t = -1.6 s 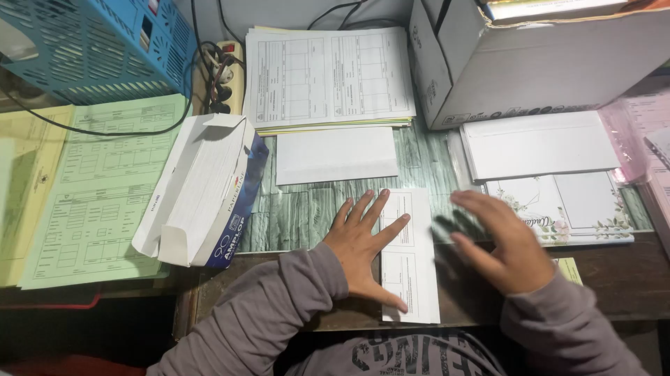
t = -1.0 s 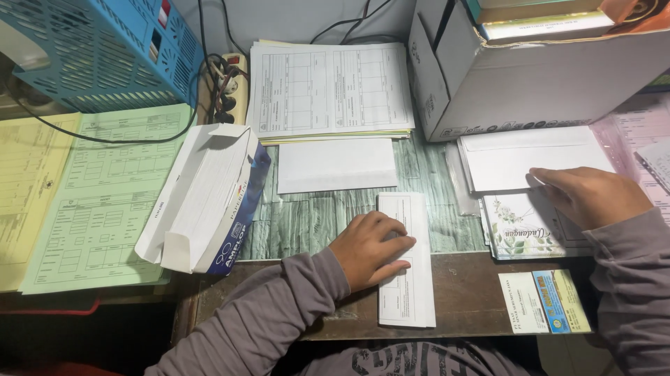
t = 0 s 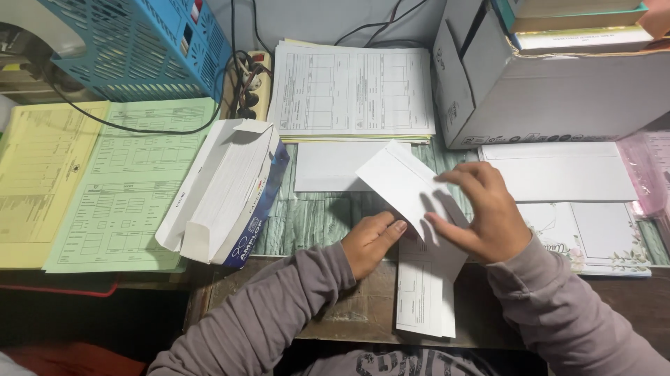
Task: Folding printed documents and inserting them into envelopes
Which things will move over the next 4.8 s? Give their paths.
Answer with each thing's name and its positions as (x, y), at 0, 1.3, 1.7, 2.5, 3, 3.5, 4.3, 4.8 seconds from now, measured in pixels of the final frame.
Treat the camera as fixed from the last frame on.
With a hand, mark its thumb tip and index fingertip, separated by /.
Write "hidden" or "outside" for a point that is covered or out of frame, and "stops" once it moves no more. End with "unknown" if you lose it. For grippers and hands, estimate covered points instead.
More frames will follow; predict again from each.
folded white printed form: (426, 284) (426, 284) (426, 284) (426, 284) (426, 284) (433, 268) (462, 159) (416, 201)
white envelope with patterned flap: (414, 198) (401, 209) (389, 210) (397, 210) (384, 201) (376, 192) (352, 178) (368, 190)
left hand: (401, 221)/(395, 241) (373, 192)/(399, 195) (364, 196)/(356, 161) (391, 240)/(362, 155) (367, 219)/(350, 148) (366, 213)/(343, 143) (351, 190)/(322, 142) (369, 202)/(344, 147)
right hand: (427, 215)/(436, 177) (427, 209)/(417, 206) (412, 223)/(410, 215) (402, 232)/(400, 221) (409, 233)/(406, 221) (434, 251)/(440, 188) (470, 202)/(480, 206) (422, 223)/(437, 200)

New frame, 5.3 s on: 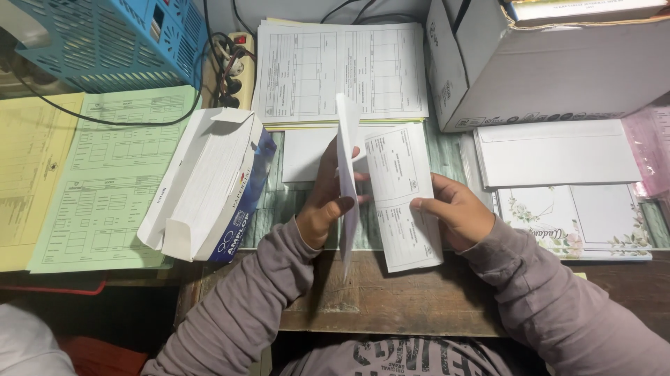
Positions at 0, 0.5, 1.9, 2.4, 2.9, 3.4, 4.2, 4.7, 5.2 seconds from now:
folded white printed form: (404, 198) (408, 203) (384, 202) (406, 199) (403, 195) hidden hidden hidden hidden
white envelope with patterned flap: (347, 183) (360, 190) (364, 177) (373, 186) (374, 187) (383, 199) (384, 208) (349, 159) (340, 154)
left hand: (352, 204)/(340, 141) (365, 209)/(328, 130) (368, 211)/(321, 137) (389, 219)/(329, 134) (358, 183)/(346, 150) (380, 209)/(362, 166) (387, 228)/(354, 161) (326, 196)/(343, 160) (333, 182)/(331, 154)
right hand: (409, 200)/(404, 182) (421, 201)/(423, 169) (411, 213)/(419, 151) (413, 211)/(422, 154) (426, 202)/(436, 148) (414, 206)/(414, 161) (417, 215)/(394, 196) (398, 212)/(383, 173) (408, 197)/(398, 174)

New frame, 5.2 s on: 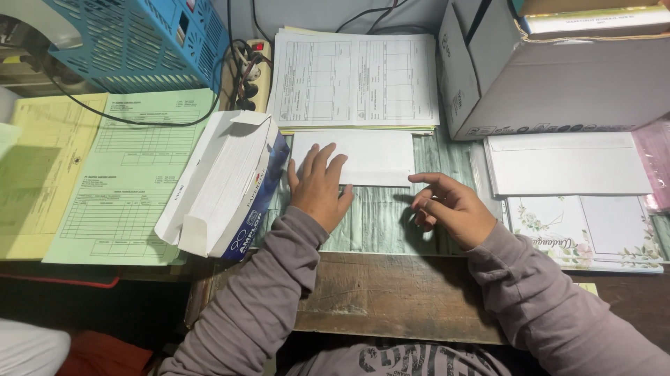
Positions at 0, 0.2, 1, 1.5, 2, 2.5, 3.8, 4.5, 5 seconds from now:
white printed form sheet: (354, 79) (354, 79) (351, 80) (366, 153) (358, 149) (402, 216) (393, 256) (387, 255) (390, 261)
left hand: (347, 185)/(345, 158) (363, 184)/(361, 152) (365, 185)/(357, 152) (357, 181)/(328, 138) (362, 211)/(376, 192) (406, 294)/(432, 245) (391, 233)/(404, 211) (405, 292)/(412, 223) (406, 297)/(410, 221)
right hand: (421, 202)/(411, 179) (417, 195)/(409, 174) (425, 121)/(417, 115) (413, 242)/(403, 229) (442, 203)/(431, 190) (559, 148)/(462, 164) (453, 268)/(445, 254) (437, 321)/(424, 252) (435, 281)/(441, 216)

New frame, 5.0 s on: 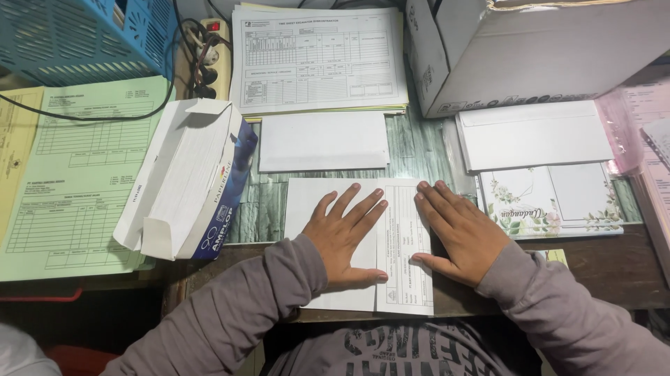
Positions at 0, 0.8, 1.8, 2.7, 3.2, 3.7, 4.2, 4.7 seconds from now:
white printed form sheet: (366, 247) (369, 246) (370, 247) (367, 247) (367, 246) (367, 250) (399, 217) (389, 247)
left hand: (385, 280)/(386, 203) (390, 285)/(385, 204) (389, 288)/(385, 205) (387, 285)/(385, 201) (388, 285)/(385, 202) (388, 284)/(386, 196) (292, 196)/(297, 136) (325, 202)/(329, 180)
right hand: (414, 261)/(416, 196) (420, 292)/(414, 234) (419, 298)/(418, 230) (448, 342)/(429, 276) (443, 279)/(441, 234) (421, 258)/(443, 200) (489, 235)/(484, 217) (450, 262)/(445, 253)

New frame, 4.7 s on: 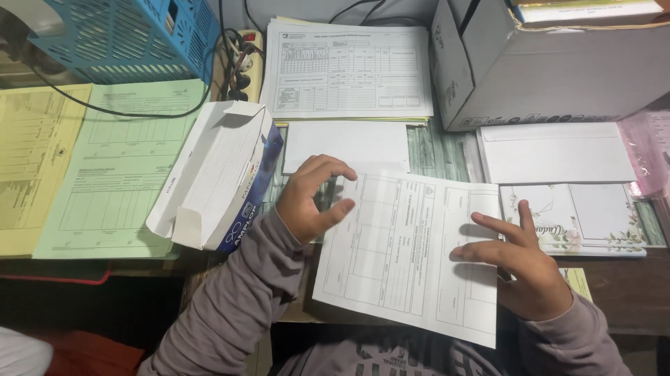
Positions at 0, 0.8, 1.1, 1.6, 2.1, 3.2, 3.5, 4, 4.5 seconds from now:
white printed form sheet: (408, 251) (408, 246) (401, 244) (392, 246) (389, 247) (389, 248) (392, 245) (457, 219) (397, 244)
left hand: (353, 200)/(355, 181) (399, 275)/(410, 229) (383, 264)/(393, 230) (370, 222)/(384, 192) (400, 272)/(397, 200) (395, 309)/(393, 197) (394, 304)/(395, 193) (350, 187)/(343, 189) (368, 219)/(359, 200)
right hand: (469, 269)/(464, 259) (464, 252)/(430, 253) (445, 248)/(453, 206) (411, 271)/(403, 244) (418, 279)/(409, 242) (417, 279)/(416, 223) (425, 253)/(451, 188) (469, 230)/(469, 212) (435, 250)/(422, 237)

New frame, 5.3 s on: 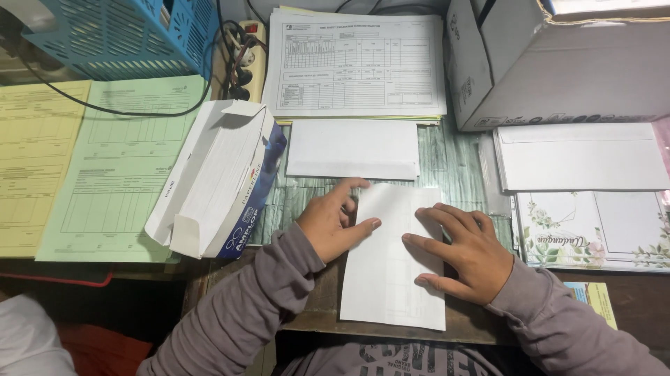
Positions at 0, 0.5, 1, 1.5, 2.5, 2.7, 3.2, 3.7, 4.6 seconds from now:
white printed form sheet: (395, 256) (395, 252) (412, 253) (414, 254) (416, 264) (418, 265) (418, 263) (420, 266) (416, 268)
left hand: (372, 224)/(366, 186) (371, 227)/(347, 253) (397, 253)/(391, 237) (400, 263)/(403, 230) (389, 329)/(415, 213) (390, 333)/(415, 212) (404, 312)/(406, 204) (394, 373)/(412, 261) (339, 186)/(294, 140)
right hand: (417, 279)/(407, 239) (418, 277)/(407, 238) (424, 268)/(412, 240) (436, 261)/(432, 207) (439, 269)/(419, 219) (443, 266)/(420, 218) (422, 289)/(414, 225) stops

